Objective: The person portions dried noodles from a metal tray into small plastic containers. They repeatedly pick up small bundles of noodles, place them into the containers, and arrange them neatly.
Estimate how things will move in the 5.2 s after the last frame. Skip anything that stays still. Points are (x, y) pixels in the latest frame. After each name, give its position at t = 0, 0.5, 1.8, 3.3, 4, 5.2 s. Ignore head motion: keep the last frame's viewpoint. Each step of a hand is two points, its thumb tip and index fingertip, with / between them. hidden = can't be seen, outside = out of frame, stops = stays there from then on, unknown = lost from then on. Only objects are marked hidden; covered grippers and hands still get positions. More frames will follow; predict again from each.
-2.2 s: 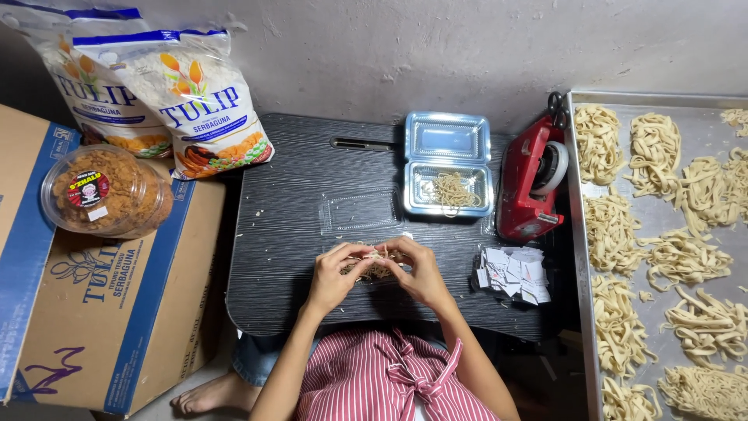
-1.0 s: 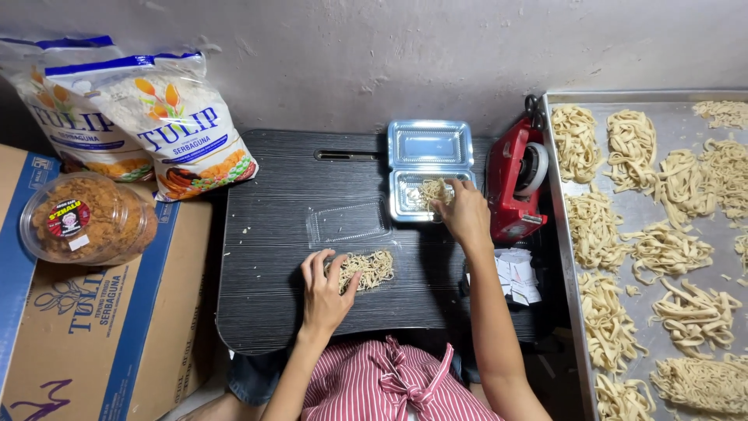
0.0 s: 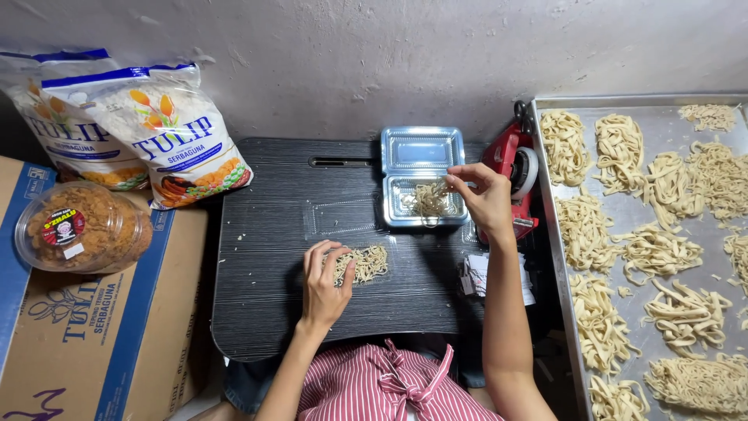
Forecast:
small bunch of thin dried noodles: (434, 196) (422, 215) hidden hidden hidden hidden
small bunch of thin dried noodles: hidden hidden (428, 206) (371, 233) (354, 260) hidden
left hand: (352, 260)/(348, 253) (357, 262)/(352, 251) (345, 273)/(357, 262) (379, 265)/(378, 233) (343, 263)/(344, 272) (349, 261)/(345, 273)
right hand: (445, 179)/(449, 168) (413, 208)/(412, 196) (418, 218)/(426, 204) (380, 226)/(375, 216) (365, 251)/(362, 240) (421, 197)/(425, 188)

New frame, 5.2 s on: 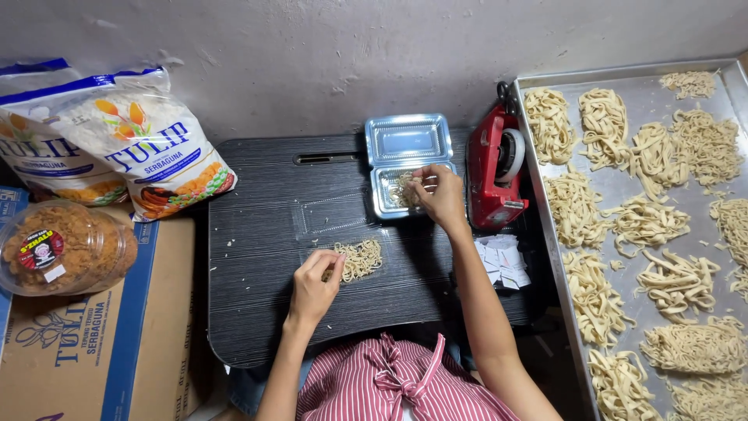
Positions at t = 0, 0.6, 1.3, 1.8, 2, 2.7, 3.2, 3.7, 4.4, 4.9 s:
small bunch of thin dried noodles: (411, 191) (412, 185) (394, 200) (359, 254) (358, 258) (352, 254) (345, 256) (346, 258) stops
left hand: (344, 256)/(341, 269) (364, 240)/(364, 241) (376, 225)/(382, 222) (345, 273)/(344, 277) (344, 275)/(344, 260) (345, 258)/(347, 254) (326, 252)/(336, 256) (344, 261)/(340, 252) (321, 266)/(327, 263) (327, 269)/(330, 251)
right hand: (411, 186)/(414, 176) (421, 169)/(421, 157) (404, 195)/(402, 182) (373, 240)/(370, 227) (369, 243)/(366, 230) (350, 259)/(347, 243) (358, 255)/(354, 243) (345, 265)/(341, 248) (358, 246)/(356, 245) (357, 244)/(354, 245)

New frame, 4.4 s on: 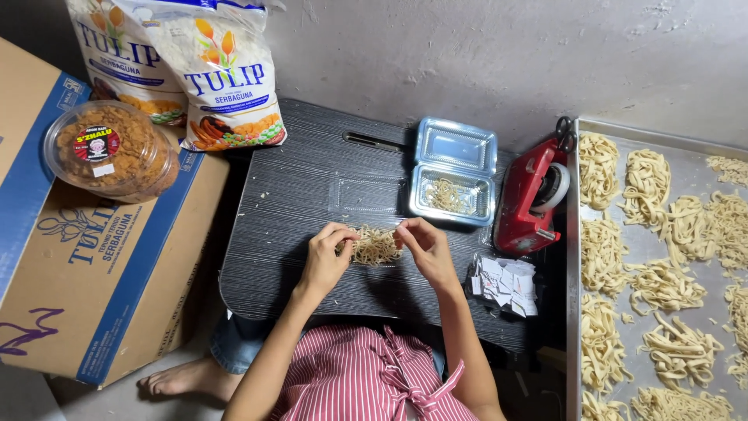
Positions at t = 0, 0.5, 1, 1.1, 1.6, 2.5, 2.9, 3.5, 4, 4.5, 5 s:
small bunch of thin dried noodles: hidden hidden hidden hidden hidden hidden (447, 197) (448, 193) (433, 212) (386, 236) (379, 239)
left hand: (350, 240)/(357, 239) (356, 244)/(365, 228) (387, 249)/(386, 235) (393, 253)/(388, 232) (373, 242)/(374, 233) (362, 250)/(353, 245) (370, 258)/(367, 246) (369, 258)/(372, 244) (376, 243)/(377, 226) (379, 240)/(380, 233) (370, 235)/(372, 231)
right hand: (396, 229)/(394, 229) (399, 227)/(395, 227) (394, 231)/(392, 227) (399, 225)/(395, 223) (402, 226)/(400, 225) (403, 250)/(389, 250) (440, 205)/(441, 197) (458, 181)/(463, 172) (428, 204)/(430, 195) (391, 225)/(390, 218) (385, 237)/(385, 226)

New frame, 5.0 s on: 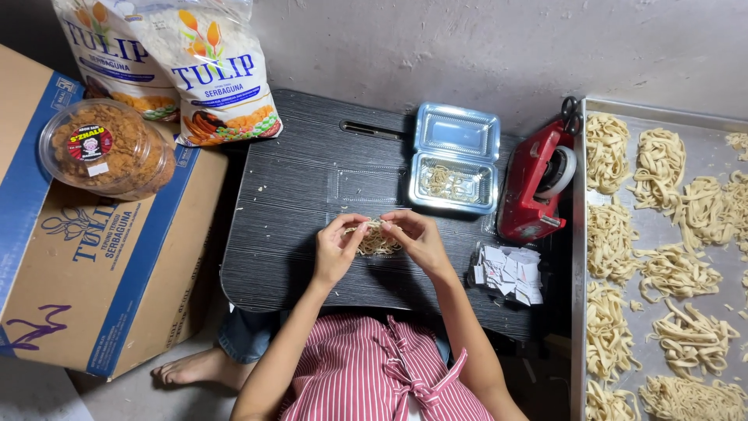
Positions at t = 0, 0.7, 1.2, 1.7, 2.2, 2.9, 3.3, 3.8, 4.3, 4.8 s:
left hand: (366, 226)/(368, 221) (372, 236)/(373, 218) (368, 226)/(371, 223) (363, 223)/(366, 220) (358, 227)/(361, 221) (368, 224)/(374, 229) (346, 217)/(355, 232) (367, 228)/(361, 239) (373, 231)/(374, 221) (353, 228)/(358, 224)
right hand: (381, 227)/(381, 216) (382, 231)/(378, 220) (381, 235)/(381, 222) (392, 232)/(392, 217) (393, 230)/(393, 213) (384, 232)/(385, 216) (391, 225)/(389, 216) stops

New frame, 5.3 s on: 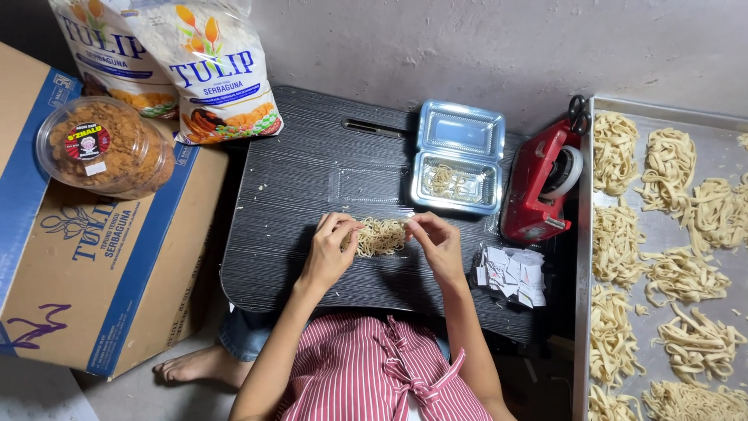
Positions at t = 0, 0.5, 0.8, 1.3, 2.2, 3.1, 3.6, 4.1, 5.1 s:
small bunch of thin dried noodles: hidden hidden hidden hidden hidden (445, 176) (444, 178) (443, 176) (422, 206)
left hand: (353, 232)/(359, 230) (381, 234)/(383, 230) (382, 240)/(381, 234) (381, 238)/(380, 231) (377, 233)/(376, 228) (368, 231)/(369, 225) (364, 231)/(366, 225) (365, 233)/(366, 229) (374, 222)/(374, 205)
right hand: (407, 223)/(404, 221) (389, 229)/(385, 230) (387, 229)/(385, 229) (381, 236)/(382, 225) (380, 235)/(377, 228) (387, 235)/(381, 227) (429, 189)/(448, 170) (441, 180)/(447, 169) (419, 203)/(421, 187)

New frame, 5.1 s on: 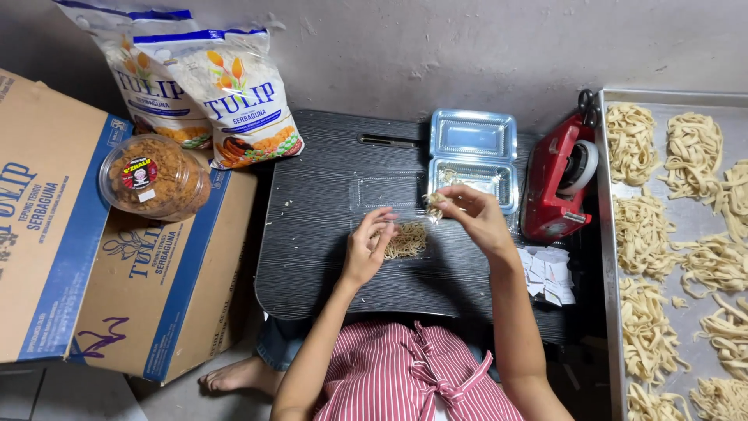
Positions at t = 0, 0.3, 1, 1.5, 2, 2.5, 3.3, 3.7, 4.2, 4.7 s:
small bunch of thin dried noodles: (435, 206) (406, 225) (401, 231) (398, 231) (394, 232) (398, 232) (397, 231) stops
left hand: (393, 226)/(392, 210) (402, 235)/(402, 218) (384, 237)/(388, 229) (388, 232)/(389, 229) (390, 233)/(388, 226) (386, 243)/(392, 225) (388, 231)/(392, 226) (395, 237)/(395, 232) (393, 230)/(395, 225) (385, 229)/(385, 224)
right hand: (433, 205)/(435, 190) (406, 228)/(403, 213) (410, 223)/(406, 211) (405, 229)/(401, 218) (393, 237)/(394, 229) (404, 225)/(404, 222) (406, 224)/(404, 218) (396, 234)/(397, 225) (395, 234)/(396, 219) (404, 228)/(403, 226)

